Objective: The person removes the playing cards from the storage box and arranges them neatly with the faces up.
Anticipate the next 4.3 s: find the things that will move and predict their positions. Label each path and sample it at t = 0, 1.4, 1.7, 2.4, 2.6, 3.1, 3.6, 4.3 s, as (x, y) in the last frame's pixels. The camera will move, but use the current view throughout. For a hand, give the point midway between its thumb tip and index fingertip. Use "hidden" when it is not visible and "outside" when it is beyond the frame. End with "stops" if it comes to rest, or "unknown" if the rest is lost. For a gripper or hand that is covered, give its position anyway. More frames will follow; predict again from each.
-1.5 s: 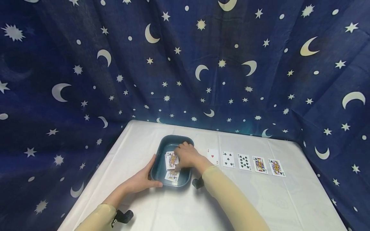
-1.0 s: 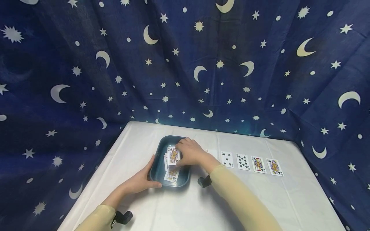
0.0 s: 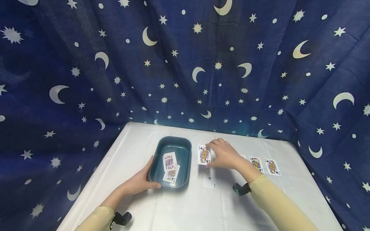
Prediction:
queen of spades playing card: (204, 155) (229, 179) stops
right hand: (208, 157) (232, 182) stops

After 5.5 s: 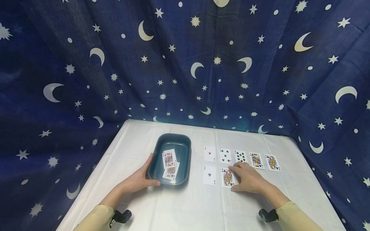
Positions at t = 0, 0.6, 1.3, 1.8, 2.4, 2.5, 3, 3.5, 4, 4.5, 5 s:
right hand: (231, 179) (216, 162) (182, 155) (173, 159) (171, 162) stops

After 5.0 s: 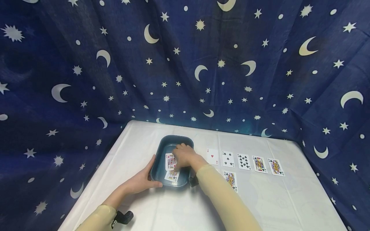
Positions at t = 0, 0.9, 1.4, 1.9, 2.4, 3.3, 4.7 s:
diamond face playing card: (171, 161) (176, 154) (193, 151) (212, 158) (238, 169) (249, 183) (249, 184)
right hand: (174, 164) (178, 155) (195, 152) (215, 159) (242, 170) (252, 186) (252, 187)

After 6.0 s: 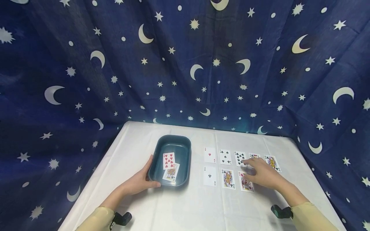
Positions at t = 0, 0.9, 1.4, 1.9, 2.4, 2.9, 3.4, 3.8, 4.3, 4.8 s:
right hand: (243, 170) (174, 159) (171, 163) stops

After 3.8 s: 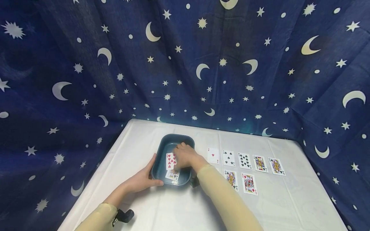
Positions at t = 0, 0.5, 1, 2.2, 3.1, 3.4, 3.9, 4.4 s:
nine of hearts playing card: (172, 161) (172, 161) (170, 161) (169, 163) (173, 157) (184, 152) (211, 153) (247, 166)
right hand: (175, 162) (174, 163) (174, 163) (173, 164) (177, 158) (187, 153) (215, 154) (251, 167)

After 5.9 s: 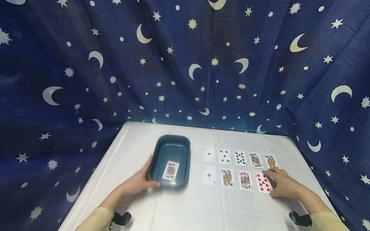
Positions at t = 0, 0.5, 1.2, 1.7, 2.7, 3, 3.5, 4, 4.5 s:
right hand: (269, 185) (269, 185) (268, 184) (247, 165) (181, 166) (174, 171) stops

